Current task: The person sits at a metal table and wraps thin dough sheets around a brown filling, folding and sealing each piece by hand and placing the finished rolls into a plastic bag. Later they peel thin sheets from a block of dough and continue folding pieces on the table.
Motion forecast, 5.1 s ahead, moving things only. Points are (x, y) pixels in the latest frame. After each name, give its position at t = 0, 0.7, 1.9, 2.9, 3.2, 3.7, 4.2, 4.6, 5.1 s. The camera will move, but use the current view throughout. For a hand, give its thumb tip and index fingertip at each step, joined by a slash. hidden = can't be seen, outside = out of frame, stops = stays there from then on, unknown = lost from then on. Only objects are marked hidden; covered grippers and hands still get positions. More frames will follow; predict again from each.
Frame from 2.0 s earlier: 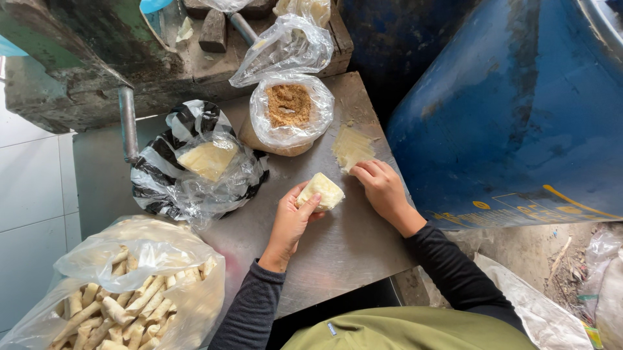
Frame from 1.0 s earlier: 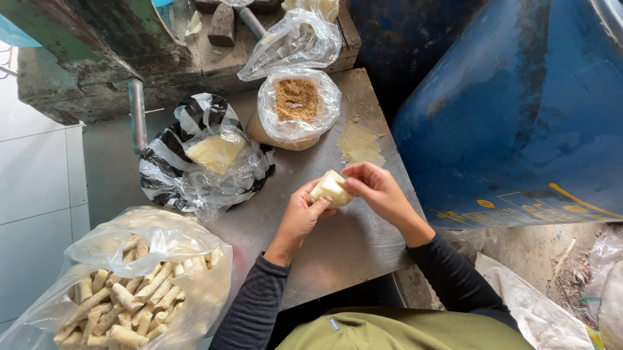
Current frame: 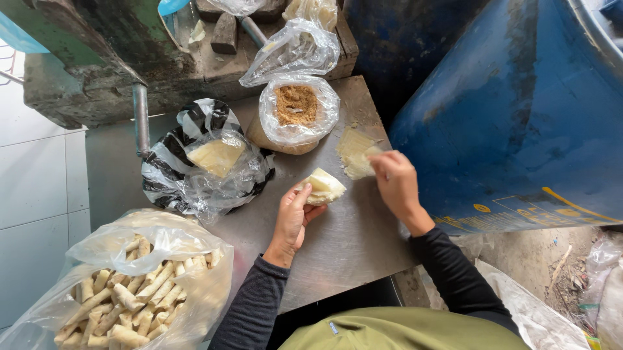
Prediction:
thin dough sheet: hidden hidden hidden hidden hidden hidden (333, 189) (363, 176) (363, 178)
left hand: (308, 185)/(318, 179) (320, 189)/(329, 181) (337, 201)/(335, 181) (322, 191)/(324, 179) (322, 191)/(324, 179) (310, 184)/(334, 180) (332, 197)/(333, 184) (315, 187)/(317, 176) (319, 187)/(321, 177)
right hand: (374, 165)/(371, 160) (339, 205)/(343, 184) (342, 198)/(342, 195) (372, 182)/(364, 176) (370, 187)/(362, 181) (342, 211)/(341, 196) (341, 201)/(342, 196) (381, 177)/(375, 170) (369, 192)/(362, 185)

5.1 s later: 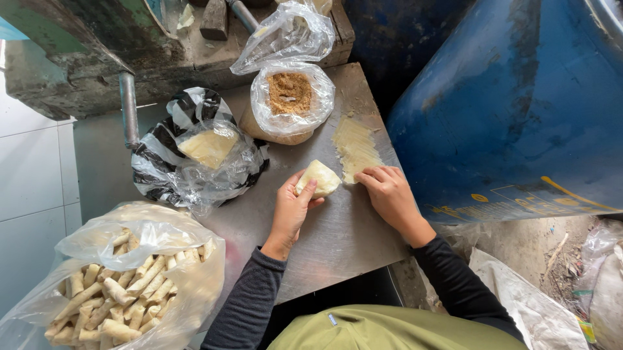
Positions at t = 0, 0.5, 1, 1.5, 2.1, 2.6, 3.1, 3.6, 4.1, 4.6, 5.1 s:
thin dough sheet: hidden hidden (330, 177) (387, 145) (363, 170) (365, 164) (365, 164) hidden hidden hidden hidden
thin dough sheet: hidden hidden hidden hidden hidden hidden hidden (344, 175) (361, 176) (382, 160) (361, 176)
left hand: (315, 178)/(317, 167) (336, 200)/(334, 173) (328, 191)/(328, 172) (319, 186)/(321, 171) (318, 184)/(318, 169) (332, 197)/(333, 174) (335, 197)/(333, 174) (327, 189)/(328, 176) (317, 183)/(318, 170) stops
right hand: (365, 183)/(358, 175) (339, 194)/(337, 187) (337, 189)/(336, 187) (386, 155)/(381, 150) (371, 188)/(361, 179) (340, 200)/(338, 188) (342, 188)/(340, 187) (354, 178)/(348, 178) (375, 185)/(368, 178) (391, 158)/(388, 155) (373, 191)/(364, 179)

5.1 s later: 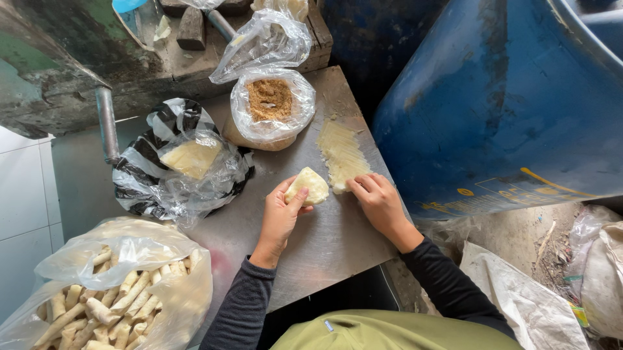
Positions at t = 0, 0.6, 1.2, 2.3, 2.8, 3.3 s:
stack of pale dough sheets: (308, 187) (319, 188) (315, 191) (304, 183) (325, 190) (321, 193)
thin dough sheet: hidden hidden (318, 181) (350, 186) hidden hidden
left hand: (307, 186)/(307, 174) (315, 206)/(319, 176) (320, 196)/(320, 179) (297, 181)/(303, 171) (320, 210)/(324, 176) (322, 196)/(325, 182)
right hand: (360, 192)/(351, 181) (346, 197)/(347, 182) (324, 195)/(324, 193) (360, 196)/(351, 192) (339, 208)/(337, 193) (348, 179)/(341, 178)

